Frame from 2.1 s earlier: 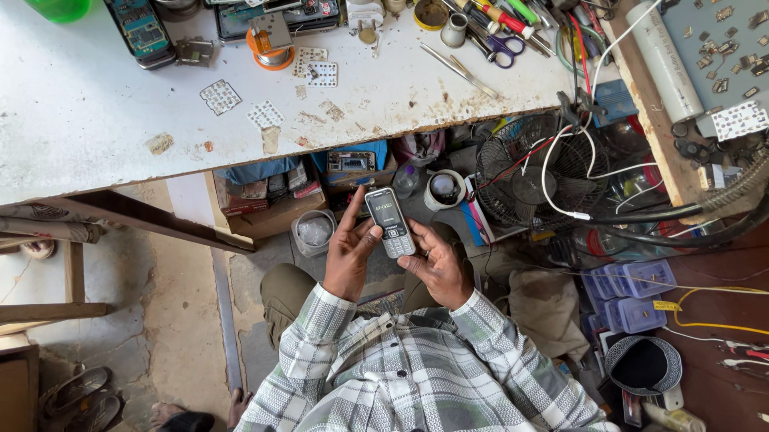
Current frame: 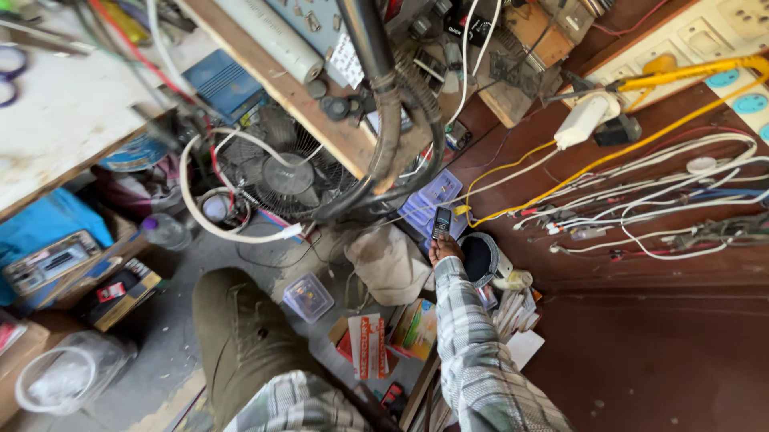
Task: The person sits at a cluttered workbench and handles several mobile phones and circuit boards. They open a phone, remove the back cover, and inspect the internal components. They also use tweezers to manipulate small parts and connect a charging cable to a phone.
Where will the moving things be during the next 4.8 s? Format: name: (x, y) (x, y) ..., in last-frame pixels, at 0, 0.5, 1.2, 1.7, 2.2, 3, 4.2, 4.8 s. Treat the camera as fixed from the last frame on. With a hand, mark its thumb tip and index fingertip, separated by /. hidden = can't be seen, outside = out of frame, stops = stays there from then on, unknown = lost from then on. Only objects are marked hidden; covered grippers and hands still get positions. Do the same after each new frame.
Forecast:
right hand: (439, 225)/(441, 221) (437, 199)/(438, 196) (352, 313)/(351, 301) (243, 329)/(231, 299) outside outside outside outside

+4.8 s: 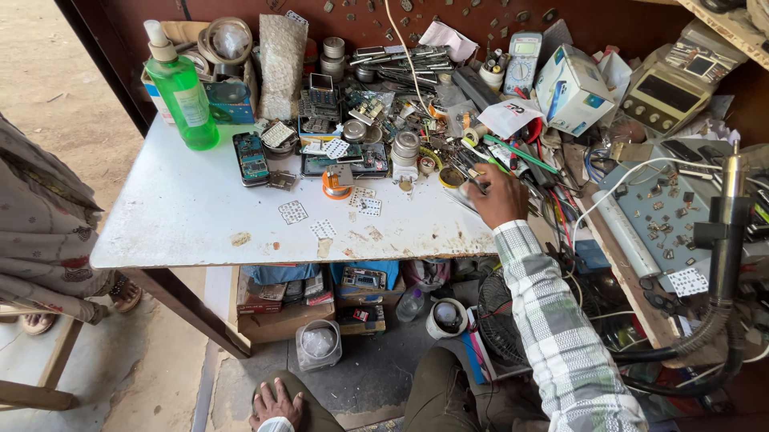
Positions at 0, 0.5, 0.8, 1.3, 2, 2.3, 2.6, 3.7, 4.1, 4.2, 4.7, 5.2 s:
small gold wristwatch with black strap: hidden hidden hidden hidden hidden hidden hidden (54, 145) (87, 147) (151, 147) (373, 215) (403, 225)
small metal eye loupe: (472, 186) (432, 182) stops
left hand: (307, 382)/(276, 364) (308, 381)/(276, 361) (299, 382)/(264, 360) (297, 381)/(263, 360) (351, 306)/(347, 304) (381, 235)/(360, 190) (393, 239)/(359, 185) (87, 159)/(119, 156) (110, 151)/(152, 156) (161, 156)/(198, 176) (341, 196)/(344, 234) (394, 217)/(402, 215)
right hand: (465, 186)/(480, 165) (426, 188)/(433, 175) (405, 195)/(412, 186) (437, 185)/(438, 182) (460, 200)/(445, 174) (451, 190)/(452, 176) (453, 192)/(453, 175) (438, 187)/(447, 190) (431, 188)/(437, 187) (426, 191)/(431, 182) (382, 225)/(361, 217) (417, 231)/(401, 232)

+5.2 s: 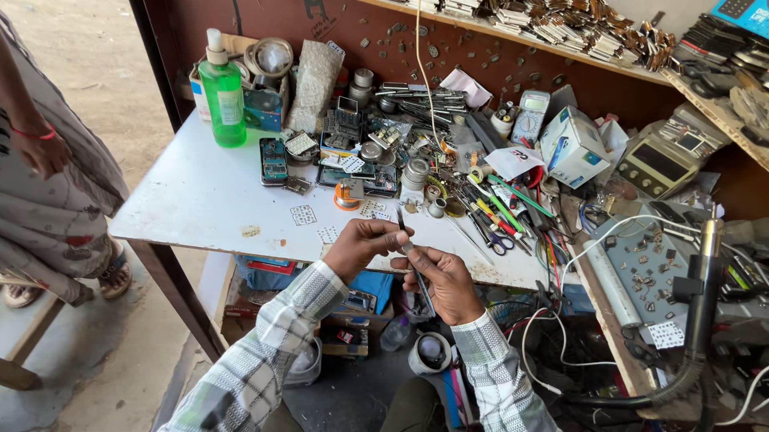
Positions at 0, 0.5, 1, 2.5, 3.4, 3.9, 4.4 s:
small gold wristwatch with black strap: (406, 244) (399, 233) (394, 220) (396, 215) (402, 222) (400, 222) (403, 228)
left hand: (399, 235)/(405, 234) (391, 221)/(403, 223) (382, 211)/(388, 214) (395, 222)/(398, 202) (400, 233)/(405, 208) (398, 232)/(404, 206) (399, 237)/(409, 213)
right hand: (418, 251)/(403, 251) (410, 246)/(405, 235) (398, 232)/(403, 221) (404, 231)/(405, 221) (403, 235)/(406, 230) (407, 234)/(408, 229) (413, 230)/(427, 220)

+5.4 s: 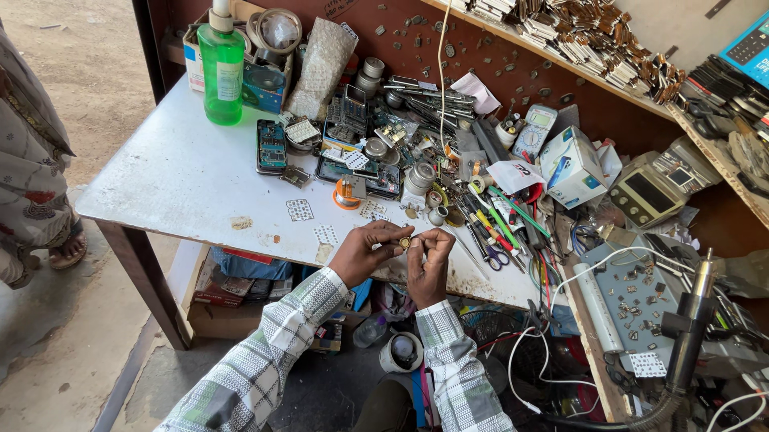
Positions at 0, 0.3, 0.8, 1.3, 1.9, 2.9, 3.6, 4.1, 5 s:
small gold wristwatch with black strap: (405, 242) (405, 239) (394, 229) (375, 235) (378, 231) (384, 237) (382, 232) (382, 233) (381, 241)
thin brass pry tool: hidden hidden hidden hidden (502, 269) (448, 243) (410, 247) (407, 249) (444, 254)
left hand: (399, 253)/(413, 229) (401, 251)/(413, 226) (388, 237)/(395, 217) (370, 228)/(372, 204) (374, 223)/(384, 222) (377, 223)/(385, 225) (373, 218)/(384, 223) (375, 219)/(384, 222) (381, 229)/(386, 232)
right hand: (415, 242)/(426, 235) (415, 243)/(430, 233) (396, 245)/(405, 240) (386, 254)/(393, 245) (495, 269)/(498, 270) (444, 248)/(444, 241) (407, 247)/(413, 244) (402, 249)/(410, 247) (448, 260)/(451, 251)

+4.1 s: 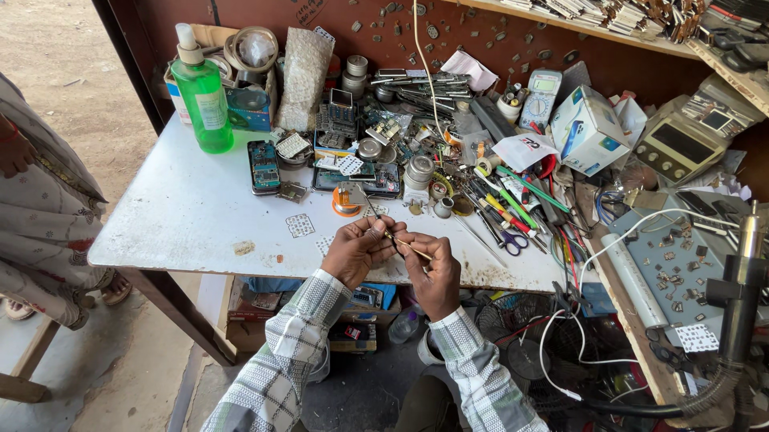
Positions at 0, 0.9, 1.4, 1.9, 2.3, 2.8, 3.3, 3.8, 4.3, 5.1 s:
small gold wristwatch with black strap: (388, 235) (389, 243) (383, 231) (384, 235) (388, 233) (387, 236) (388, 233) (422, 261) (403, 242) (385, 232)
metal tweezers: (483, 242) (483, 242) (483, 242) (483, 242) (483, 242) (483, 242) (483, 242) (483, 242) (483, 242) (466, 227)
thin brass pry tool: (413, 248) (458, 246) (470, 248) stops
left hand: (378, 222)/(389, 223) (387, 231)/(394, 232) (384, 232)/(392, 231) (383, 235)/(392, 230) (385, 229)/(392, 224) (377, 225)/(391, 221) (375, 224)/(383, 221) (390, 244)/(413, 238) (405, 255)/(409, 224) (397, 238)/(402, 230)
right hand: (408, 249)/(416, 246) (461, 251)/(463, 242) (394, 243)/(395, 237) (395, 242)/(395, 236) (399, 232)/(399, 230) (419, 238)/(423, 237) (412, 245)/(414, 241) (446, 244)/(441, 242) (470, 235)/(480, 233) (454, 233)/(444, 228)

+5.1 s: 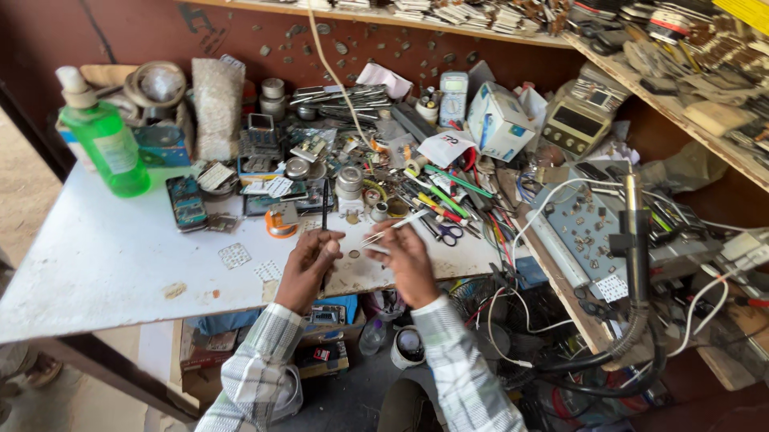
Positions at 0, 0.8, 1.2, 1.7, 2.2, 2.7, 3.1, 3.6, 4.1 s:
metal tweezers: (398, 224) (393, 224) (395, 236) (365, 238) (369, 241) (368, 242) (366, 242) (359, 249) (363, 249)
left hand: (337, 248)/(342, 239) (341, 248)/(342, 247) (344, 252)/(342, 235) (341, 251)/(336, 215) stops
right hand: (390, 233)/(381, 230) (372, 231)/(377, 225) (380, 240)/(387, 232) (358, 241)/(365, 234) (354, 244)/(361, 237) (353, 245)/(359, 237) (350, 245)/(356, 238) (342, 248)/(350, 242) (346, 250)/(354, 243)

